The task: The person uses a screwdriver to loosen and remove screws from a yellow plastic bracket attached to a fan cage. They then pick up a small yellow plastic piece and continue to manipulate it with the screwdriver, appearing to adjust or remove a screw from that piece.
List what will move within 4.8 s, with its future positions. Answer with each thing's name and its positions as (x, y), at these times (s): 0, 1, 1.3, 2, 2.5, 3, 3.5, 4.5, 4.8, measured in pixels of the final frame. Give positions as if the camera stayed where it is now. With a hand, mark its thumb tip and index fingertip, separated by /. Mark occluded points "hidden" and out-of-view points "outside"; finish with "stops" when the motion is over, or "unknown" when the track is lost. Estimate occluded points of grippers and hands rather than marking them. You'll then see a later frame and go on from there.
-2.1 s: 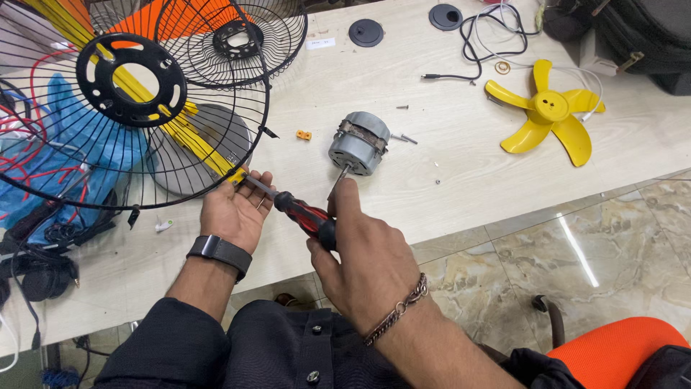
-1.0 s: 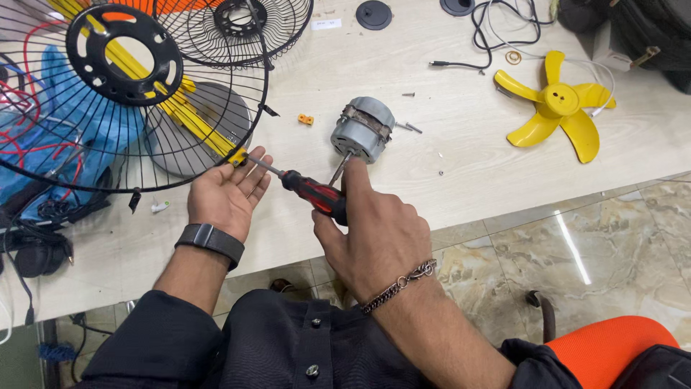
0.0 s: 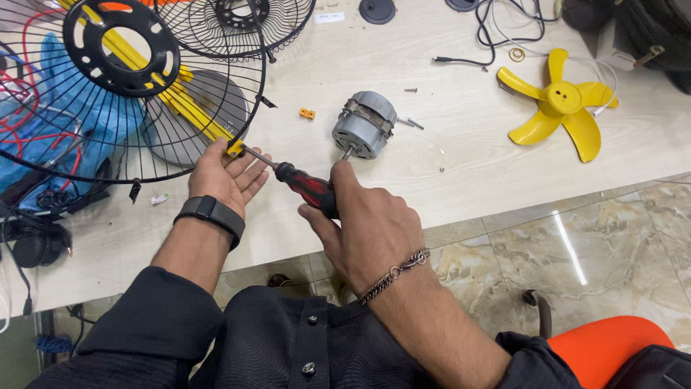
right hand: (307, 213)/(343, 194) (329, 191)/(361, 196) (312, 194)/(345, 162) (306, 214)/(343, 238) (308, 211)/(340, 218) (301, 213)/(340, 188) (304, 216)/(336, 182) (310, 216)/(348, 193) (308, 210)/(341, 182)

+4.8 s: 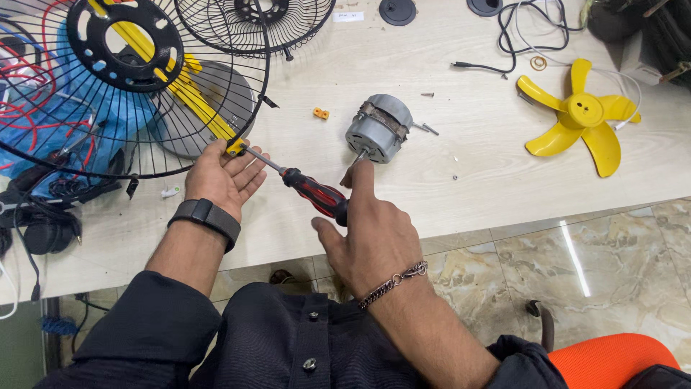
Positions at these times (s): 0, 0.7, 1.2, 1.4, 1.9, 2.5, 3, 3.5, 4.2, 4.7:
red and black screwdriver: (302, 184) (300, 183) (303, 179) (300, 182) (290, 203) (285, 201) (291, 197) (294, 200) (293, 201) (293, 207)
right hand: (311, 212)/(346, 183) (318, 206)/(351, 221) (314, 204)/(348, 198) (313, 212)/(347, 197) (293, 231)/(326, 238) (296, 237)/(330, 219) (312, 220)/(342, 236) (304, 230)/(346, 205) (310, 223)/(341, 235) (309, 237)/(344, 205)

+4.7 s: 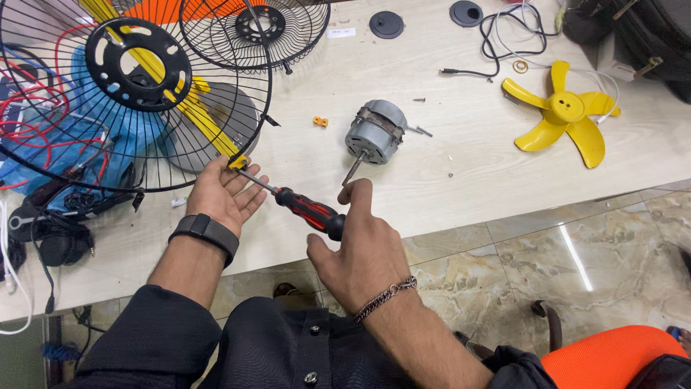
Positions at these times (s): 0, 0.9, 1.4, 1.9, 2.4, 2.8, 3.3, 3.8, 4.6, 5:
red and black screwdriver: (296, 203) (297, 201) (295, 197) (295, 200) (297, 197) (298, 196) (295, 196) (296, 191) stops
left hand: (222, 158)/(248, 161) (220, 156)/(251, 156) (211, 161)/(246, 157) (229, 154)/(249, 156) (237, 153)/(248, 156) (236, 152)/(248, 153) (236, 151)/(248, 153) (231, 160)/(250, 147) (230, 156)/(249, 149) (228, 157)/(243, 155)
right hand: (311, 231)/(343, 201) (312, 227)/(344, 201) (304, 226)/(343, 205) (310, 226)/(344, 239) (310, 221)/(342, 233) (313, 220)/(347, 232) (309, 217)/(341, 235) (310, 208)/(341, 221) (313, 208)/(342, 238) (315, 214)/(348, 230)

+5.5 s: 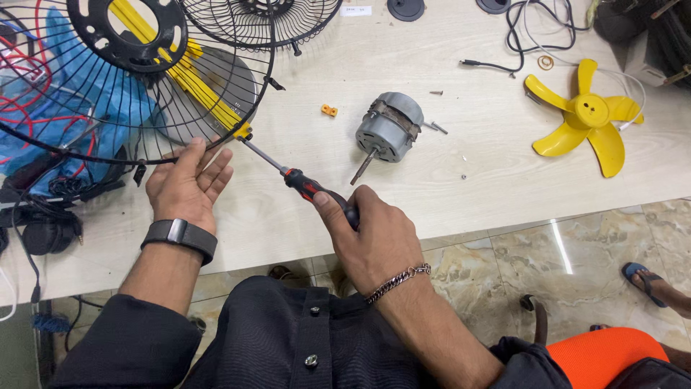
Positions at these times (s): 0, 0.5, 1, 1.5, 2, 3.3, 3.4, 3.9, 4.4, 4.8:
red and black screwdriver: (302, 185) (301, 187) (299, 187) (297, 196) (300, 191) (292, 178) (294, 177) (296, 174) stops
left hand: (198, 142)/(190, 149) (221, 145)/(220, 146) (233, 138)/(258, 141) (243, 139)/(252, 149) (249, 143)/(267, 145) (256, 136)/(261, 155) (251, 135)/(266, 152) (255, 137)/(262, 156) (246, 137)/(268, 136) (230, 127)/(251, 132)
right hand: (320, 206)/(351, 232) (316, 211)/(349, 216) (313, 221)/(348, 227) (315, 223)/(345, 244) (322, 209)/(345, 242) (313, 194)/(335, 235) (319, 176)/(334, 231) (310, 210)/(349, 204) (298, 200)/(328, 194) (299, 194)/(329, 193)

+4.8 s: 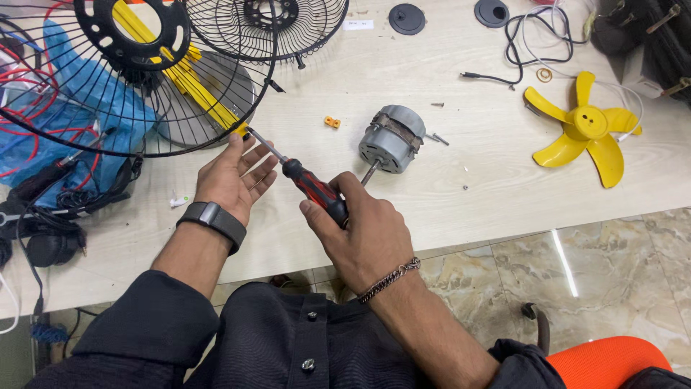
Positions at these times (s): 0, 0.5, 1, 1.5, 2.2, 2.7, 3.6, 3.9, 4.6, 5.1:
red and black screwdriver: (301, 178) (305, 177) (388, 158) (419, 159) (374, 191) (369, 160) (420, 158) stops
grey electric motor: (392, 138) (392, 138) (392, 138) (392, 138) (392, 138) (392, 138) (384, 131) (380, 133) (343, 129) (366, 126)
left hand: (234, 135)/(255, 141) (238, 132)/(244, 140) (246, 136)/(257, 144) (297, 190)/(299, 188) (304, 194)/(300, 199) (315, 168)/(298, 167) (383, 181)/(376, 186) (386, 187)/(381, 190) (362, 179)/(357, 182) (385, 180)/(381, 181)
right hand: (302, 203)/(332, 201) (301, 207)/(330, 204) (354, 190)/(368, 199) (364, 207)/(373, 205) (350, 226)/(356, 207) (391, 189)/(394, 181) (404, 167)/(414, 171) (399, 177)/(409, 179) (408, 182)/(416, 184) (401, 180)/(413, 182)

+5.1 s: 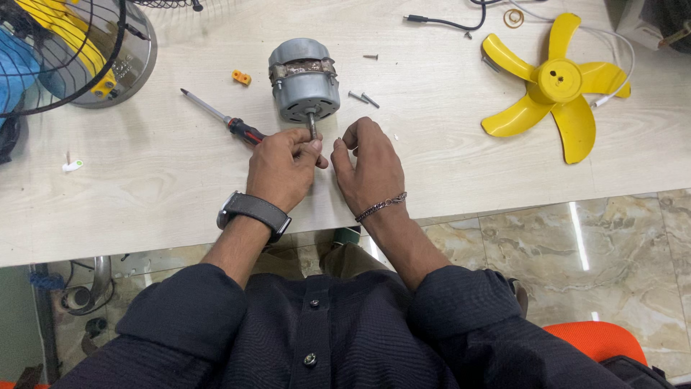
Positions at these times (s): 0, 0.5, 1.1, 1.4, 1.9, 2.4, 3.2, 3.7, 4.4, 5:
grey electric motor: (303, 80) (318, 65) stops
small yellow plastic piece: (241, 78) (241, 78) (237, 74) (266, 64) (348, 45) (330, 50) (296, 60) (136, 43) outside outside
small metal screw: (468, 36) (468, 36) (468, 36) (468, 36) (468, 36) (527, 9) outside hidden hidden outside
left hand: (319, 143)/(321, 144) (226, 94)/(223, 79) (234, 86)/(231, 79) (255, 52)/(273, 70) (350, 15)/(345, 58) (358, 28)/(356, 62) (299, 9)/(325, 40) (67, 13)/(98, 45) outside outside
right hand: (336, 144)/(350, 147) (361, 139)/(372, 144) (368, 155)/(378, 161) (409, 150)/(411, 150) (530, 40)/(535, 44) (497, 43)/(506, 43) outside (74, 0)/outside outside outside

